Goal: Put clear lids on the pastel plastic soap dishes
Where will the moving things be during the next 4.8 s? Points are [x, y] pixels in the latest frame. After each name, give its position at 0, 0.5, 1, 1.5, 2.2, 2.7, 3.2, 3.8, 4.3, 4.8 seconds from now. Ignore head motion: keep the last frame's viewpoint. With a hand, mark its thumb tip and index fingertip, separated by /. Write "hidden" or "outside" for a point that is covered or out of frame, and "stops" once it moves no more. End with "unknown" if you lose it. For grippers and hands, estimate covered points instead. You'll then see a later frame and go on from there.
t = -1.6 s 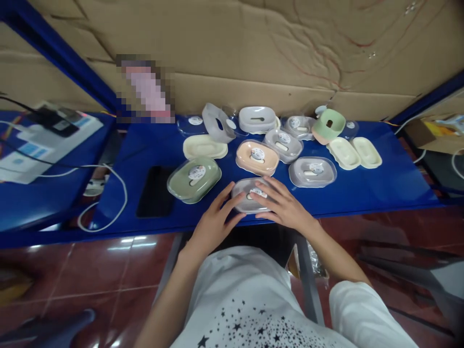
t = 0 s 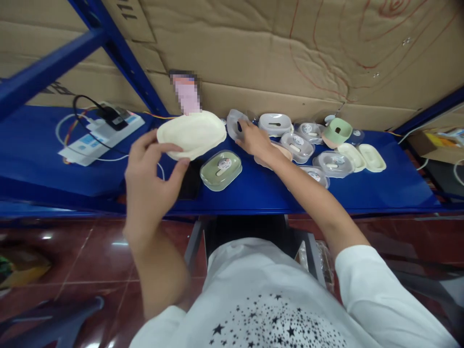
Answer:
cream soap dish base: [191, 134] [258, 198] [250, 208] hidden hidden hidden hidden hidden hidden hidden
gray slotted soap dish tray: [236, 126] [284, 173] [260, 190] [259, 193] [259, 195] [260, 194] [260, 193] [261, 191] [262, 181] [248, 153]
clear lid with sticker: [251, 125] [251, 125] [251, 125] [251, 125] [249, 127] [279, 174] [260, 191] [261, 189] [262, 179] [248, 151]
clear lid with sticker: [221, 126] [221, 126] [221, 126] [221, 126] [221, 126] [221, 126] [221, 126] [221, 126] [225, 127] [222, 115]
left hand: [191, 159]/[184, 150] [242, 213]/[245, 207] [250, 210]/[240, 181] [248, 211]/[247, 185] [246, 210]/[248, 196] [248, 207]/[243, 182] [248, 206]/[248, 183] [251, 203]/[247, 181] [219, 138]/[225, 125] unknown
right hand: [237, 141]/[238, 127] [307, 160]/[307, 156] [276, 175]/[274, 170] [263, 211]/[257, 196] [245, 143]/[246, 138] [301, 158]/[292, 151] [263, 204]/[259, 182] [264, 207]/[255, 181] [263, 197]/[265, 178] [276, 136]/[268, 129]

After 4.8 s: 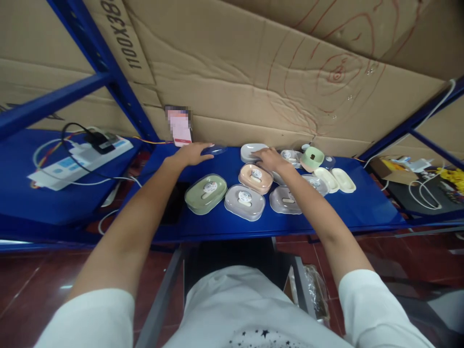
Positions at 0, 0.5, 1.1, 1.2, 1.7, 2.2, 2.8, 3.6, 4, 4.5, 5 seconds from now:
clear lid with sticker: [211, 143] [208, 133] [197, 192] [198, 190] [223, 202] [223, 200] [233, 205] [235, 206] [243, 205] [248, 202] [251, 203]
gray slotted soap dish tray: [254, 153] [255, 161] [248, 221] [244, 217] [230, 206] [230, 206] [242, 215] [239, 210] [248, 207] [251, 205] [252, 206]
cream soap dish base: [261, 156] [261, 156] [261, 156] [261, 156] [258, 152] [259, 148] [272, 221] [274, 222] [265, 214] [257, 215] hidden
right hand: [260, 161]/[253, 155] [266, 178]/[256, 168] [263, 239]/[246, 229] [256, 233]/[240, 224] [262, 162]/[258, 157] [265, 154]/[265, 152] [275, 240]/[267, 233] [274, 239]/[262, 230] [262, 224]/[263, 207] [263, 222]/[258, 208] [264, 222]/[263, 203]

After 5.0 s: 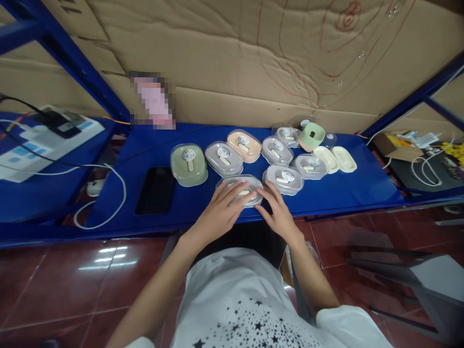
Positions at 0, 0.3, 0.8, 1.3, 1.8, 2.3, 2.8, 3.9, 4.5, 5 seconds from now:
clear lid with sticker: [241, 189] [244, 189] [243, 190] [244, 190] [228, 184] [230, 157] [221, 154] stops
gray slotted soap dish tray: [243, 192] [244, 192] [243, 192] [243, 193] [228, 187] [230, 160] [221, 157] stops
cream soap dish base: [326, 159] [326, 159] [326, 159] [326, 159] [326, 159] [326, 159] [337, 182] [248, 198] [237, 196] [238, 209]
green slotted soap dish tray: [312, 135] [312, 135] [312, 135] [312, 135] [312, 135] [312, 135] [312, 135] [314, 137] [265, 188] [239, 194]
left hand: [239, 206]/[255, 194] [239, 206]/[245, 187] [239, 205]/[243, 188] [237, 207]/[237, 189] [228, 198]/[221, 182] [236, 179]/[231, 158] [262, 211]/[270, 198] [246, 213]/[248, 209] [227, 208]/[229, 194] [230, 209]/[234, 193]
right hand: [258, 208]/[256, 188] [258, 207]/[260, 188] [259, 207]/[255, 188] [259, 207]/[250, 191] [273, 210]/[274, 191] [295, 201]/[295, 184] [330, 194]/[331, 189] [307, 152]/[308, 146] [276, 208]/[270, 194] [256, 211]/[242, 202]

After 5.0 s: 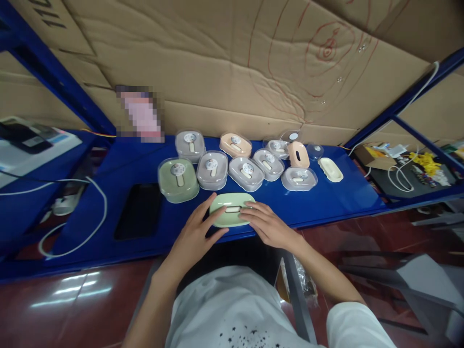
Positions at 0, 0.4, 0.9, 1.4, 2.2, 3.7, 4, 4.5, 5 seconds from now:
green slotted soap dish tray: [233, 209] [235, 209] [235, 212] [235, 211] [234, 218] [238, 219] [239, 218] [239, 217] [235, 215]
clear lid with sticker: [278, 147] [278, 147] [277, 146] [283, 143] [236, 215] [240, 217] [240, 216] [240, 215] [236, 213]
clear lid with sticker: [291, 137] [291, 137] [291, 137] [291, 137] [291, 137] [291, 137] [293, 137] [300, 136] [274, 204]
left hand: [224, 226]/[227, 208] [227, 226]/[229, 211] [228, 229]/[231, 215] [226, 229]/[228, 210] [229, 234]/[225, 199] [229, 234]/[225, 207] [230, 234]/[225, 208] [230, 233]/[226, 207] [236, 233]/[238, 211]
right hand: [251, 226]/[236, 218] [248, 229]/[239, 218] [287, 161]/[279, 148] [284, 154]/[284, 138] [244, 240]/[235, 217] [322, 167]/[322, 161] [302, 140]/[298, 129] [296, 139]/[298, 135] [273, 210]/[266, 200]

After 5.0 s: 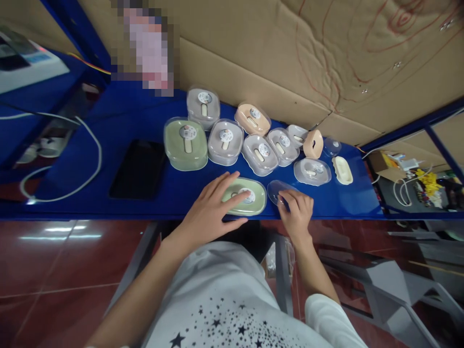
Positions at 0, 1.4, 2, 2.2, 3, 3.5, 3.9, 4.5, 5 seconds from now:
green slotted soap dish tray: [244, 197] [241, 162] stops
clear lid with sticker: [245, 195] [242, 159] stops
peach slotted soap dish tray: [313, 144] [321, 139] [257, 202] [253, 197] [259, 190] [253, 202] [252, 199] stops
cream soap dish base: [342, 170] [342, 170] [342, 170] [348, 169] [259, 216] hidden hidden hidden hidden
clear lid with sticker: [283, 193] [293, 191] [293, 191] [293, 191] [293, 191] [291, 191] [287, 188] [258, 191] [251, 194]
left hand: [242, 214]/[248, 193] [241, 197]/[249, 185] [249, 217]/[256, 207] [244, 214]/[247, 206] [239, 212]/[253, 201] [244, 221]/[251, 211] [243, 217]/[251, 209] [242, 218]/[249, 210] [236, 216]/[242, 206]
right hand: [282, 200]/[278, 188] [315, 139]/[324, 138] [270, 221]/[265, 212] [332, 178]/[333, 170] [270, 224]/[263, 219] [293, 205]/[299, 188] [297, 204]/[298, 188] [261, 215]/[271, 191] [260, 215]/[265, 195]

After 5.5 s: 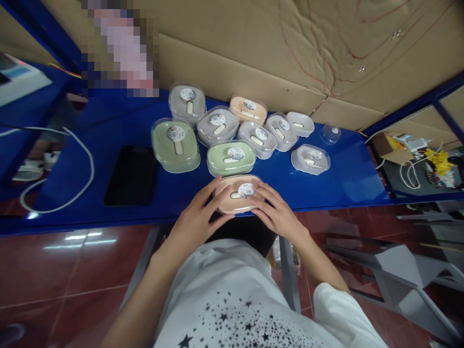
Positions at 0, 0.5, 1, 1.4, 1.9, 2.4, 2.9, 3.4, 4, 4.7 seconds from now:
peach slotted soap dish tray: [239, 194] [252, 198] [271, 184] [277, 174] [275, 175] stops
clear lid with sticker: [241, 191] [255, 195] [274, 181] [280, 172] [278, 172] stops
gray slotted soap dish tray: [299, 124] [299, 122] [301, 119] [318, 113] [270, 166] [273, 130] [312, 131] [312, 131] [314, 124] [227, 200]
cream soap dish base: hidden hidden [295, 122] [312, 118] [260, 181] [258, 161] [211, 205] [223, 200] [222, 199] [227, 201]
left hand: [229, 213]/[232, 187] [242, 211]/[246, 191] [263, 199]/[267, 178] [271, 188]/[274, 163] [268, 190]/[248, 153] [269, 180]/[259, 159] [197, 213]/[198, 196] [217, 215]/[221, 194] [216, 217]/[209, 185] [217, 220]/[221, 192]
right hand: [254, 212]/[245, 198] [303, 133]/[298, 127] [301, 129]/[301, 129] [316, 126]/[313, 127] [286, 182]/[280, 169] [278, 149]/[277, 138] [321, 123]/[320, 127] unknown

